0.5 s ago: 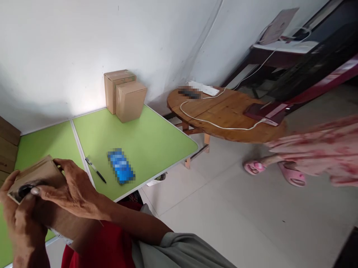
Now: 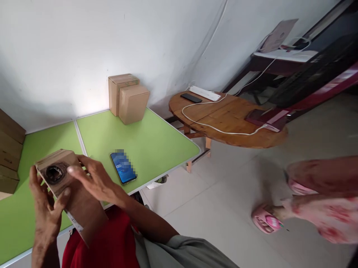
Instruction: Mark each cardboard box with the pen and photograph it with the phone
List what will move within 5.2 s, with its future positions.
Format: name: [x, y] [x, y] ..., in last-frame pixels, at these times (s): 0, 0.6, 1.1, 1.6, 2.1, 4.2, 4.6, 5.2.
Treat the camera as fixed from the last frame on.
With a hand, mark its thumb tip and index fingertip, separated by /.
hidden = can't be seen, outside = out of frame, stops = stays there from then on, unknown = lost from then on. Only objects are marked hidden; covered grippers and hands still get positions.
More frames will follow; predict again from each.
tall narrow cardboard box with white label: [72, 195] [69, 200] [94, 196] [93, 197] [92, 199] [92, 211] [79, 189] [77, 183]
black and silver pen: [101, 165] [102, 158] [110, 163] [113, 161] [109, 147] hidden hidden [103, 168]
smartphone: [124, 167] [124, 167] hidden hidden hidden [73, 181] [88, 174] [117, 158]
left hand: [67, 185]/[37, 163] [60, 186]/[32, 165] [88, 180]/[59, 155] [85, 180]/[58, 157] [81, 181]/[56, 158] [75, 183]/[63, 157] [69, 174]/[49, 155] [66, 170]/[55, 155]
right hand: [66, 167]/[66, 164] [96, 162]/[100, 166] [92, 165]/[88, 164] [93, 166]/[94, 170] [93, 141]/[91, 145] [82, 187]/[73, 169] [102, 175]/[86, 167] [119, 154]/[120, 158]

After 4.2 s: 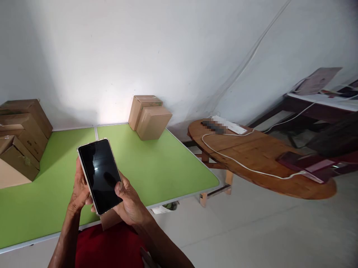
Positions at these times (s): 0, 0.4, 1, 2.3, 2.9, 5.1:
tall narrow cardboard box with white label: [106, 212] [100, 186] [102, 180] [143, 124] [161, 127] [167, 127]
taped cardboard box with torn corner: [16, 162] [16, 162] [16, 162] hidden hidden [66, 178]
smartphone: [102, 176] [116, 173] [132, 167] hidden [134, 170] [134, 170]
left hand: [98, 180]/[86, 154] [93, 171]/[76, 150] [90, 167]/[81, 151] unknown
right hand: [113, 183]/[99, 167] [131, 177]/[110, 168] [134, 165]/[134, 169] [137, 151]/[155, 130] [152, 145]/[159, 135] [84, 155]/[85, 169]

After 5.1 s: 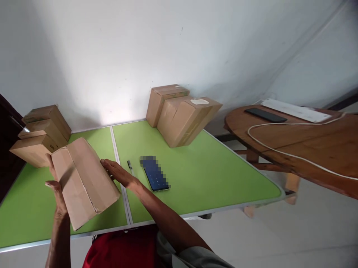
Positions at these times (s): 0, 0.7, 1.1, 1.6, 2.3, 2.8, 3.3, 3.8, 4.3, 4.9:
taped cardboard box with torn corner: [84, 182] [87, 187] [102, 206] [101, 241] [102, 177] [124, 196] [120, 206] [117, 198] [113, 197] [127, 202]
black and silver pen: [131, 168] [131, 168] [131, 168] [131, 168] [131, 168] hidden hidden hidden [131, 171] [185, 182]
right hand: [100, 158]/[102, 171] [122, 192]/[107, 171] [117, 204]/[127, 153] [127, 263]/[124, 194] [98, 200]/[131, 172] [127, 171]/[124, 160] [125, 179]/[125, 179] [133, 165]/[128, 171] [137, 180]/[133, 179] [152, 169]/[148, 170]

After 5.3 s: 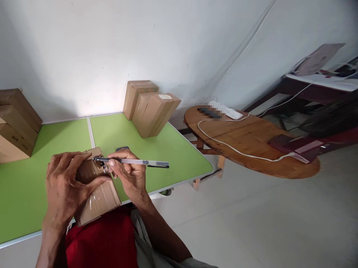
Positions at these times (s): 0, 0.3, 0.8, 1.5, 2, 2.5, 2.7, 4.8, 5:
taped cardboard box with torn corner: [95, 188] [96, 189] [95, 188] [96, 187] [95, 189] [94, 189] [91, 192] [80, 183] [125, 165]
black and silver pen: [132, 162] [131, 164] [149, 154] [111, 159] stops
smartphone: [124, 154] [124, 154] [124, 154] [124, 154] [126, 158] [142, 167] [130, 199] [123, 155] [123, 155]
left hand: [103, 170]/[92, 156] [106, 173]/[92, 157] [108, 174]/[92, 157] [98, 170]/[90, 155] [103, 170]/[91, 156] [105, 173]/[90, 156] [95, 169]/[89, 156] unknown
right hand: [108, 160]/[106, 160] [105, 163]/[104, 165] [125, 153]/[127, 161] [112, 166]/[113, 163] [122, 170]/[128, 163] [142, 180]/[130, 174] [135, 207]/[113, 191] [104, 169]/[86, 173] [138, 163]/[140, 144]

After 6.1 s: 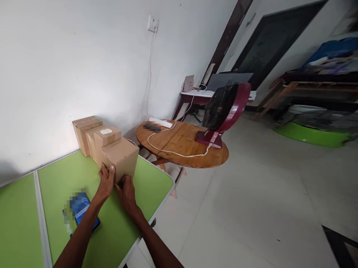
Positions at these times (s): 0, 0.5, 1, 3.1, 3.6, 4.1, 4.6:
taped cardboard box with torn corner: [120, 162] [127, 165] stops
left hand: [113, 166]/[105, 162] outside outside outside outside outside unknown
right hand: [115, 183]/[121, 183] [98, 214]/[105, 215] outside outside/[41, 245] outside/[57, 233] outside/[59, 218] outside/[37, 240]

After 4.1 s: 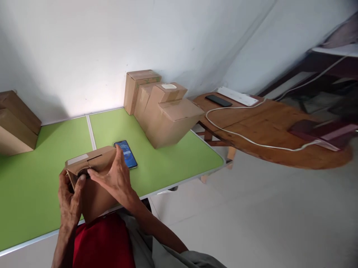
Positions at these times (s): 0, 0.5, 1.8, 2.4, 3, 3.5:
brown printed cardboard box with round hole: [95, 185] [82, 189] [105, 190] [103, 191] [97, 188] [70, 191]
black and silver pen: [113, 163] [113, 163] [119, 173] [125, 174] [122, 153] [104, 158]
right hand: [87, 171]/[111, 144] [78, 172]/[95, 152] [102, 171]/[98, 171] [108, 171]/[110, 177] [112, 152]/[110, 157] [102, 163]/[104, 166]

